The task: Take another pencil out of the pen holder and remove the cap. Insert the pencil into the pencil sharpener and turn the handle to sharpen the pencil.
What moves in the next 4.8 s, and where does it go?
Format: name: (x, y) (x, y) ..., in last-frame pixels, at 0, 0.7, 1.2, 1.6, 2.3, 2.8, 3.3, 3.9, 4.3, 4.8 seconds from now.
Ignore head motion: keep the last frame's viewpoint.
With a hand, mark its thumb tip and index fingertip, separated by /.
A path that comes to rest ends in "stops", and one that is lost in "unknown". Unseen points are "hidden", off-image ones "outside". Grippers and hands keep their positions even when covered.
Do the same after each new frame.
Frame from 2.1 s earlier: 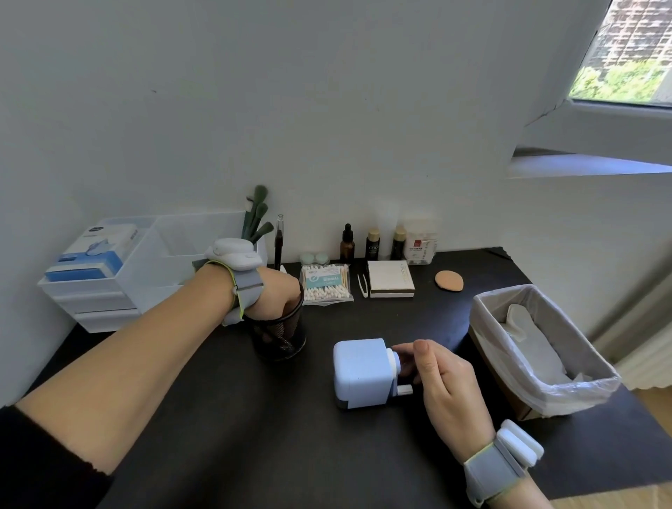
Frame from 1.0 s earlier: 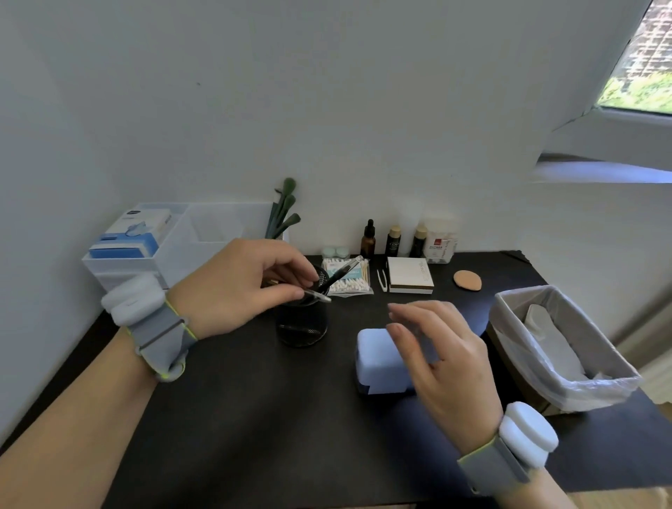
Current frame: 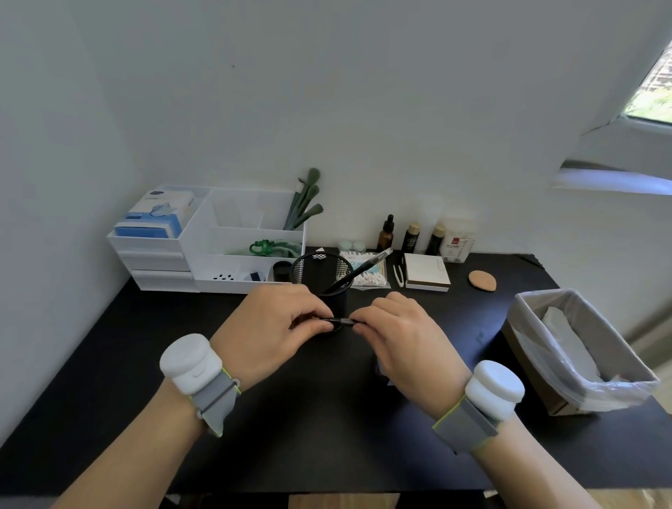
short black pencil: (330, 320) (299, 326) (284, 321) (285, 324) (311, 332) (348, 345) (358, 350) (360, 348) (364, 343) (368, 346)
clear pencil cap: (345, 321) (338, 325) hidden hidden (326, 363) hidden hidden hidden hidden hidden
left hand: (334, 323)/(337, 317) (291, 329)/(295, 331) (273, 329)/(281, 330) (275, 333)/(283, 331) (304, 339)/(309, 337) (342, 347)/(350, 344) (349, 355)/(356, 353) (349, 352)/(362, 347) (355, 344)/(366, 338) (361, 344)/(371, 338)
right hand: (356, 321)/(351, 321) (353, 330)/(355, 327) (339, 372)/(344, 377) (324, 359)/(330, 365) (351, 365)/(352, 350) (399, 379)/(402, 306) (401, 374)/(402, 308) stops

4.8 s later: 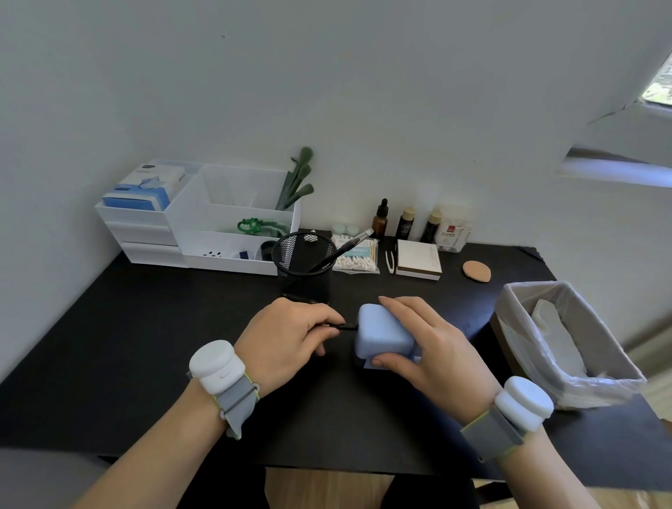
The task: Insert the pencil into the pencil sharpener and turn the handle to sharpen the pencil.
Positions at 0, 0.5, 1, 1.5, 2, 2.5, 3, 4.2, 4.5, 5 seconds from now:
light blue hand-crank pencil sharpener: (384, 335) (382, 334) (385, 333) (387, 332) (389, 333) (399, 339) (404, 344) (404, 341) (399, 339) (399, 339)
left hand: (337, 325)/(348, 320) (337, 329)/(347, 323) (339, 326)/(349, 319) (346, 325)/(356, 321) (342, 324)/(353, 328) (339, 325)/(354, 322) (394, 347)/(400, 279) (397, 350)/(394, 314) (397, 349)/(391, 319) (397, 349)/(389, 319)
right hand: (375, 355)/(380, 294) (373, 355)/(378, 296) (374, 355)/(377, 296) (376, 355)/(379, 296) (376, 356)/(378, 295) (376, 357)/(379, 293) (399, 369)/(405, 320) (428, 302)/(424, 294) (416, 313)/(412, 307) (415, 362)/(413, 359)

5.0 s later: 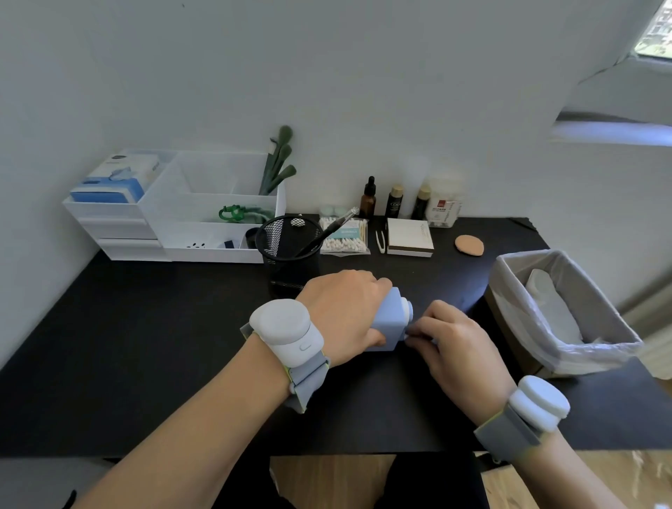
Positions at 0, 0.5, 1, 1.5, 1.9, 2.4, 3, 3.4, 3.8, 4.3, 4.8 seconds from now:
right hand: (410, 341)/(408, 339) (426, 346)/(420, 344) (424, 279)/(417, 271) (414, 314)/(404, 314) (412, 354)/(408, 353) (432, 324)/(424, 318) (408, 290)/(398, 285) (409, 332)/(407, 336) (417, 359)/(415, 364) (433, 296)/(420, 293) (407, 286)/(399, 283)

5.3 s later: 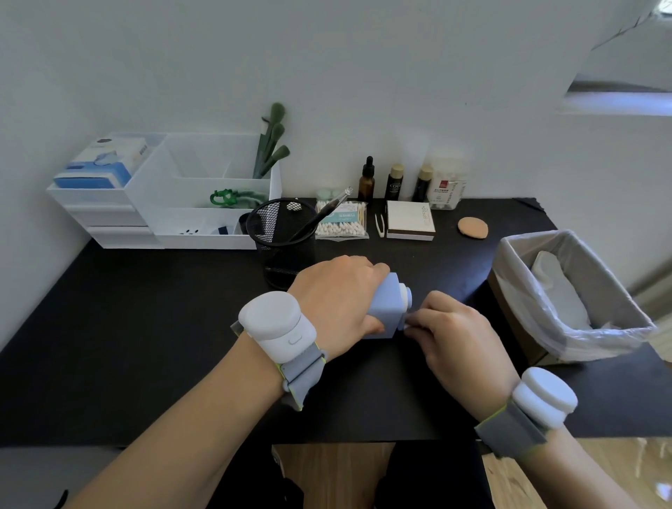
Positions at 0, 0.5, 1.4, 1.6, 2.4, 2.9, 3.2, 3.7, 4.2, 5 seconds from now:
left hand: (392, 317)/(383, 282) (390, 316)/(384, 278) (390, 320)/(385, 285) (390, 320)/(383, 285) (389, 321)/(381, 285) (388, 321)/(384, 287) (389, 321)/(387, 280) (389, 320)/(385, 281) (390, 322)/(390, 280) (328, 315)/(333, 288)
right hand: (408, 332)/(403, 330) (423, 335)/(414, 334) (409, 282)/(397, 278) (415, 302)/(408, 305) (421, 344)/(421, 355) (433, 295)/(426, 296) (418, 259)/(409, 261) (412, 292)/(402, 293) (407, 318)/(403, 319) (376, 328)/(386, 249)

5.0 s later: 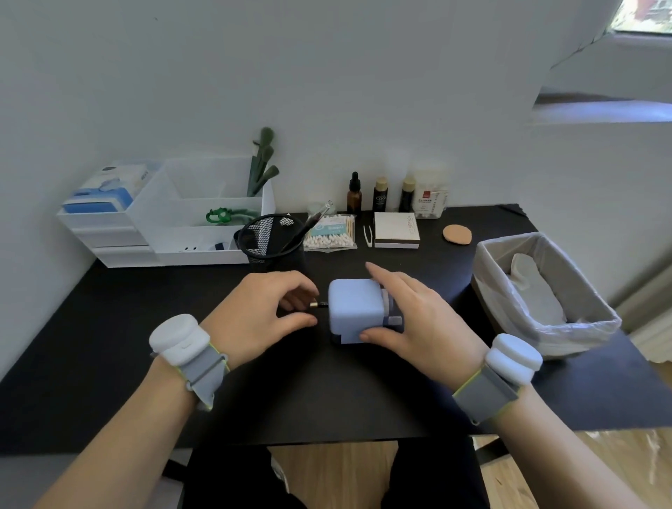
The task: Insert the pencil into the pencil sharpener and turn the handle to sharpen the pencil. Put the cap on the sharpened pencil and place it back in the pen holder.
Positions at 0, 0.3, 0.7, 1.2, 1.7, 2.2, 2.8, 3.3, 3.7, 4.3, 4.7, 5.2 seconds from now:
short black pencil: (320, 304) (320, 305) (321, 305) (320, 306) (318, 306) (315, 307) (274, 301) (245, 305) (235, 308) (236, 308) (238, 312) (241, 311)
clear pencil cap: hidden hidden hidden hidden hidden hidden (274, 324) (274, 324) (270, 323) (261, 305) stops
left hand: (316, 321)/(320, 296) (316, 306)/(318, 303) (314, 302)/(316, 306) (309, 301)/(310, 314) (305, 305)/(309, 312) (299, 308)/(305, 306) (253, 309)/(261, 307) (225, 315)/(233, 311) (216, 317)/(225, 310) (214, 318)/(225, 312) (215, 319)/(227, 315) (231, 314)/(239, 310)
right hand: (360, 331)/(367, 257) (359, 328)/(362, 263) (360, 326)/(362, 263) (360, 326)/(362, 262) (360, 327)/(363, 261) (360, 327)/(362, 260) (348, 334)/(361, 253) (289, 337)/(273, 314) (291, 321)/(283, 316) (273, 308)/(268, 304) (276, 320)/(267, 308) (280, 329)/(269, 314)

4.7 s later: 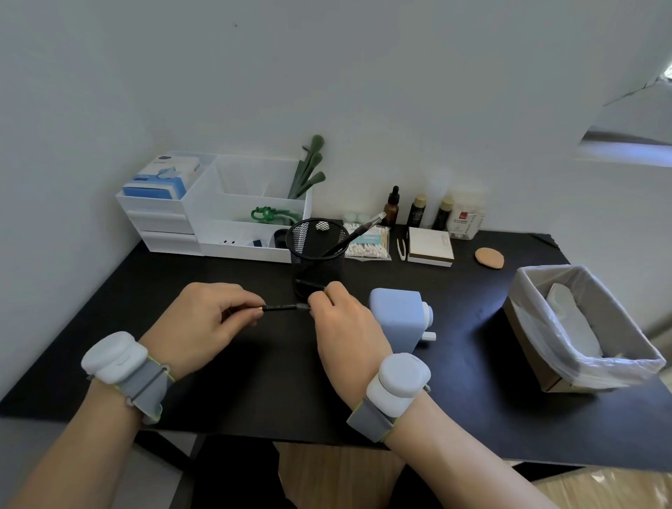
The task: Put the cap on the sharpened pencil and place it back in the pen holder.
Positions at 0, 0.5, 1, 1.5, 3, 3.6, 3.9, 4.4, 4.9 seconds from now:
short black pencil: (280, 307) (287, 307) (299, 259) (319, 236) hidden hidden hidden hidden hidden
clear pencil cap: (303, 306) (304, 308) (320, 266) (326, 244) hidden hidden hidden hidden hidden
left hand: (259, 312)/(270, 310) (280, 309)/(285, 306) (276, 254)/(288, 243) (312, 222)/(320, 222) (322, 236)/(324, 234) (324, 246)/(317, 249) (329, 252)/(320, 261) (325, 254)/(321, 269) (323, 256)/(316, 265)
right hand: (316, 320)/(309, 307) (320, 329)/(313, 313) (346, 280)/(343, 267) (405, 291)/(402, 273) (418, 299)/(413, 281) stops

